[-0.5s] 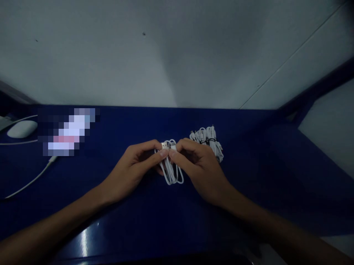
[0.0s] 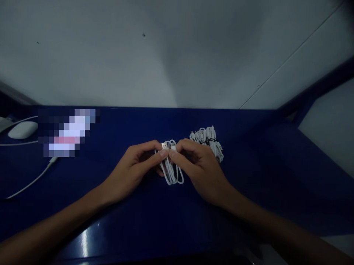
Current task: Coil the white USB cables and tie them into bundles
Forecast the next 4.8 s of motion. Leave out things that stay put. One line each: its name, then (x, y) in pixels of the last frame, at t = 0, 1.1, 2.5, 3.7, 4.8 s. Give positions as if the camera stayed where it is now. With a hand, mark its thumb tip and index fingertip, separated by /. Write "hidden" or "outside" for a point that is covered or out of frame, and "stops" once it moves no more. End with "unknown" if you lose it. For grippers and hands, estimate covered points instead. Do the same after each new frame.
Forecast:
white USB cable: (171, 163) (171, 164) (166, 152) (167, 147) (168, 153)
left hand: (171, 156)/(172, 163) (171, 155)/(170, 163) (155, 143)/(174, 139) (149, 130)/(153, 119) (165, 145)/(182, 147)
right hand: (170, 153)/(177, 166) (169, 152)/(176, 166) (182, 134)/(173, 144) (194, 127)/(182, 120) (176, 145)/(173, 167)

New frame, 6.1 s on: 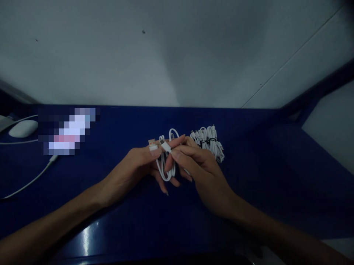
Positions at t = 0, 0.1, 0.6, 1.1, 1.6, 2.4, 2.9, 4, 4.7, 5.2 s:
left hand: (162, 145)/(187, 149) (163, 146)/(186, 160) (162, 148)/(181, 166) (161, 148)/(178, 172) (153, 135)/(185, 141) (159, 142)/(164, 153) (147, 133)/(175, 147) (168, 147)/(179, 150) (166, 147)/(179, 155) (166, 148)/(178, 154)
right hand: (170, 151)/(164, 177) (170, 151)/(163, 177) (163, 155)/(160, 178) (163, 157)/(159, 182) (167, 149)/(159, 164) (170, 146)/(160, 158) (176, 138)/(168, 149) (168, 152)/(167, 158) stops

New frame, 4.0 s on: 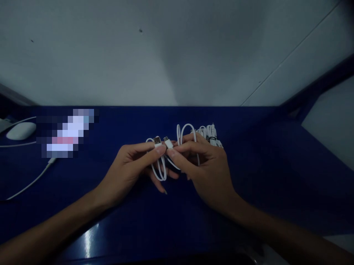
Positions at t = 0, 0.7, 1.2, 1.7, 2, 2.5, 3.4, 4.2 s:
left hand: (168, 147)/(179, 149) (166, 147)/(179, 155) (165, 148)/(178, 153) (160, 144)/(176, 150) (159, 145)/(181, 151) (160, 147)/(183, 148) (170, 152)/(172, 153) (155, 138)/(158, 145)
right hand: (168, 152)/(167, 158) (167, 151)/(167, 158) (167, 151)/(167, 158) (167, 150)/(167, 158) (167, 152)/(167, 157) (170, 154)/(168, 156) (179, 144)/(173, 163) (184, 134)/(175, 154)

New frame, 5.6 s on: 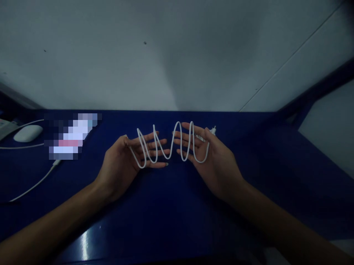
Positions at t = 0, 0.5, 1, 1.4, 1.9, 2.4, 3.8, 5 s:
white USB cable: (168, 146) (168, 148) (169, 148) (169, 146) (167, 148) (168, 149) (164, 167) (170, 174)
left hand: (140, 137)/(158, 136) (141, 135)/(166, 138) (139, 137)/(162, 133) (139, 138)/(159, 130) (138, 136)/(164, 135) (139, 138)/(166, 135) (165, 145)/(175, 135) (183, 187)/(189, 179)
right hand: (203, 123)/(184, 125) (199, 125)/(183, 127) (200, 126)/(182, 127) (199, 125)/(184, 127) (197, 131)/(181, 129) (199, 131)/(181, 128) (165, 163)/(166, 130) (180, 158)/(183, 174)

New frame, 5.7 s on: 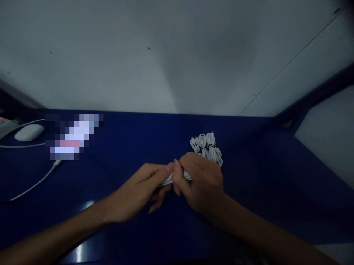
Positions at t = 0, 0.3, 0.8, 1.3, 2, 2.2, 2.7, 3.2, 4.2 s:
white USB cable: (173, 178) (174, 175) (174, 176) (174, 177) (172, 178) (172, 179) (169, 185) (172, 177) (172, 180)
left hand: (177, 164)/(174, 194) (174, 165)/(165, 192) (175, 168)/(170, 188) (177, 168)/(164, 190) (174, 169)/(162, 193) (175, 171)/(167, 193) (176, 174)/(164, 198) (176, 166)/(161, 193) (174, 170)/(170, 195)
right hand: (178, 159)/(181, 180) (176, 160)/(179, 175) (177, 158)/(186, 181) (177, 160)/(178, 174) (175, 165)/(176, 176) (177, 160)/(182, 181) (172, 166)/(179, 180) (176, 160)/(181, 178) (175, 162)/(182, 188)

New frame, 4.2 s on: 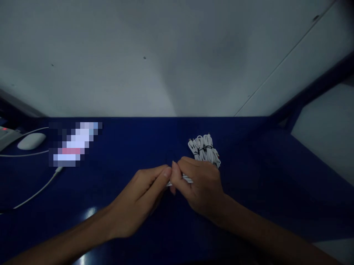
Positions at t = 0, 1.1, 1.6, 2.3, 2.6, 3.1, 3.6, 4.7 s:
white USB cable: (171, 182) (174, 179) (152, 149) (146, 147) (146, 149) (155, 151) (156, 151) (161, 159)
black cable tie: hidden hidden hidden hidden hidden (155, 151) (155, 153) (155, 164)
left hand: (173, 172)/(170, 196) (171, 170)/(173, 195) (155, 147)/(147, 166) (149, 141)/(145, 160) (151, 142)/(145, 161) (157, 147)/(152, 166) (156, 150)/(153, 170) (159, 152)/(148, 180)
right hand: (174, 165)/(182, 189) (174, 158)/(184, 181) (186, 145)/(178, 145) (169, 154)/(169, 159) (162, 153)/(163, 156) (161, 155)/(160, 156) (161, 156)/(157, 159) (157, 166)/(157, 162)

